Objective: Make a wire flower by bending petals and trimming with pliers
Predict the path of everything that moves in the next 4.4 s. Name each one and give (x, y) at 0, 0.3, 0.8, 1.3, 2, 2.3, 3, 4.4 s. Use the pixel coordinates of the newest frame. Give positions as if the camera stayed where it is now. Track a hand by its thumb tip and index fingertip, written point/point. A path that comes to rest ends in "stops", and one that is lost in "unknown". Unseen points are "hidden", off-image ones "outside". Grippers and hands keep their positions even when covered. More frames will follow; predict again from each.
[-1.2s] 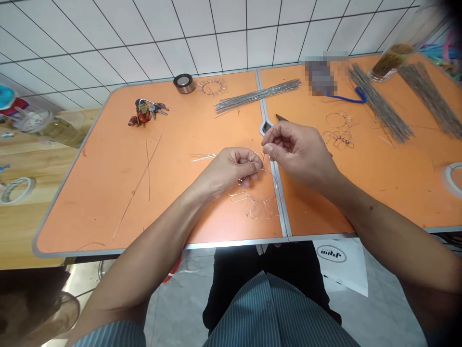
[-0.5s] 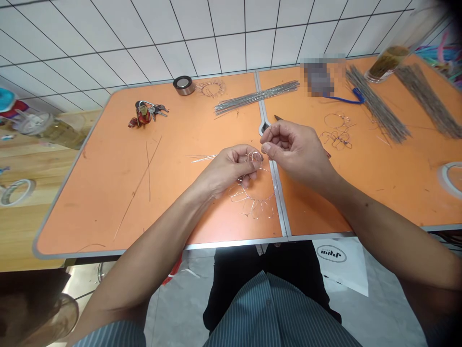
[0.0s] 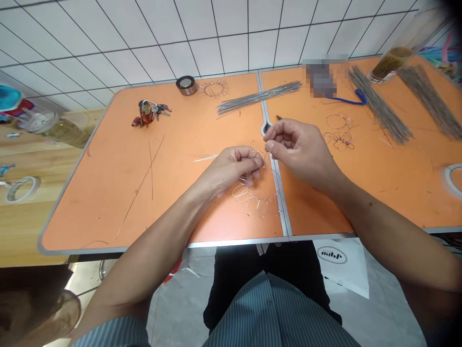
looped wire flower: (256, 188) (255, 187) (253, 189) (256, 190) (250, 171) (246, 164) (246, 145) (246, 141)
red-handled pliers: (280, 119) hidden hidden hidden (299, 134) (315, 122) (272, 153) (265, 151)
left hand: (264, 163)/(260, 167) (260, 168)/(258, 168) (264, 161)/(259, 166) (263, 158)/(256, 164) (242, 132)/(236, 145) (234, 120)/(229, 133) (225, 85)/(220, 112) (220, 74)/(215, 101)
right hand: (266, 147)/(268, 145) (267, 148)/(268, 145) (264, 147)/(265, 145) (270, 138)/(269, 134) (308, 144)/(310, 139) (310, 142)/(305, 149) (285, 166)/(273, 158) (276, 164)/(267, 151)

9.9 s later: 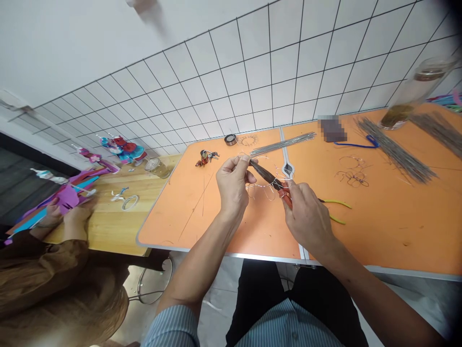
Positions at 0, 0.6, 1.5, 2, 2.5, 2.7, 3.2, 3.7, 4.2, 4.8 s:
looped wire flower: (265, 181) (265, 181) (267, 181) (264, 187) (266, 197) (265, 195) (274, 195) (279, 195) (280, 197) (280, 193)
red-handled pliers: (279, 186) (278, 187) (281, 189) (328, 184) (326, 204) stops
left hand: (250, 152)/(247, 165) (250, 153)/(248, 165) (252, 156)/(249, 166) (263, 155)/(257, 163) (280, 172)/(274, 181) (279, 174)/(278, 182) (277, 170)/(284, 182) (284, 183)/(284, 187) (285, 185)/(284, 190) (287, 187)/(283, 187)
right hand: (283, 194)/(283, 184) (283, 195)/(281, 186) (285, 197)/(282, 189) (330, 192)/(334, 188) (276, 167)/(269, 166) (272, 166)/(275, 175) (284, 172)/(290, 180) (286, 172)/(288, 177) (281, 173)/(289, 177) (282, 171)/(288, 175)

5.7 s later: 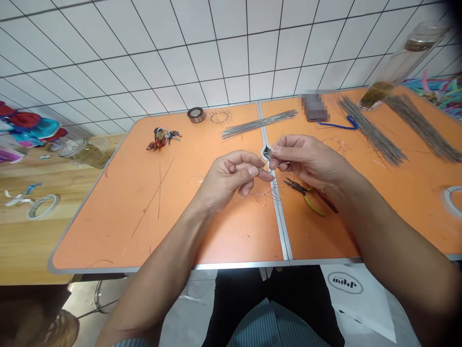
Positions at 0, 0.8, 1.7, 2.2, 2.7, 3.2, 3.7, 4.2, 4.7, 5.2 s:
looped wire flower: (261, 188) (260, 195) (262, 206) (253, 230) (261, 202) (265, 196) (262, 198) (261, 198) (263, 204) (256, 202)
left hand: (265, 167)/(262, 167) (270, 182)/(265, 181) (277, 187)/(286, 185) (280, 206)/(279, 202) (270, 176)/(270, 183) (267, 168)/(268, 178) (267, 165)/(267, 178) (271, 173)/(267, 182) (274, 181)/(267, 183) (264, 174)/(258, 180)
right hand: (267, 148)/(275, 157) (260, 157)/(273, 165) (268, 177)/(275, 180) (276, 183)/(278, 182) (263, 158)/(272, 161) (261, 156)/(270, 160) (261, 157)/(270, 161) (258, 159)/(269, 163) (256, 162)/(268, 165) (275, 148)/(261, 153)

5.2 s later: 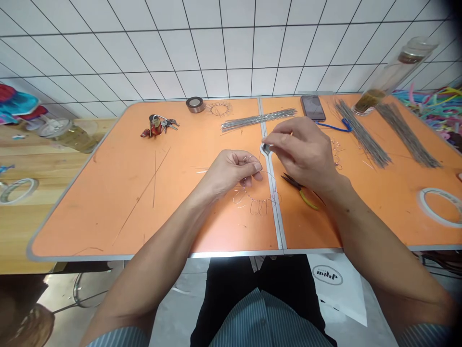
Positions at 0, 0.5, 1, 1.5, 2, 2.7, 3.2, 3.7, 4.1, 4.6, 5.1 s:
looped wire flower: (256, 193) (255, 194) (258, 193) (259, 191) (260, 189) (260, 184) (261, 184) (266, 189) (267, 190) (265, 186) (265, 186)
left hand: (265, 167)/(259, 172) (265, 172)/(262, 178) (265, 171)/(262, 176) (264, 168)/(261, 173) (267, 164)/(261, 171) (264, 160)/(262, 169) (263, 159)/(260, 168) (269, 164)/(262, 170) (270, 160)/(261, 171) stops
right hand: (277, 142)/(263, 145) (273, 152)/(263, 160) (274, 151)/(266, 163) (273, 150)/(266, 160) (271, 149)/(267, 157) (269, 148)/(265, 156) (269, 150)/(264, 155) (266, 157)/(270, 161) (267, 156)/(268, 159) (262, 153)/(265, 157) (261, 152)/(266, 158)

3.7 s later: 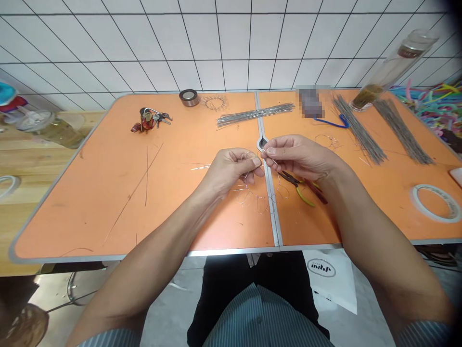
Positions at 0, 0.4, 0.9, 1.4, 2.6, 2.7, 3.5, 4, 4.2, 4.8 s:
right hand: (262, 153)/(266, 157) (263, 153)/(264, 155) (259, 149)/(262, 154) (257, 149)/(262, 154) (258, 151)/(265, 157) (257, 151)/(265, 157) (255, 147)/(260, 144) (256, 148)/(263, 156) stops

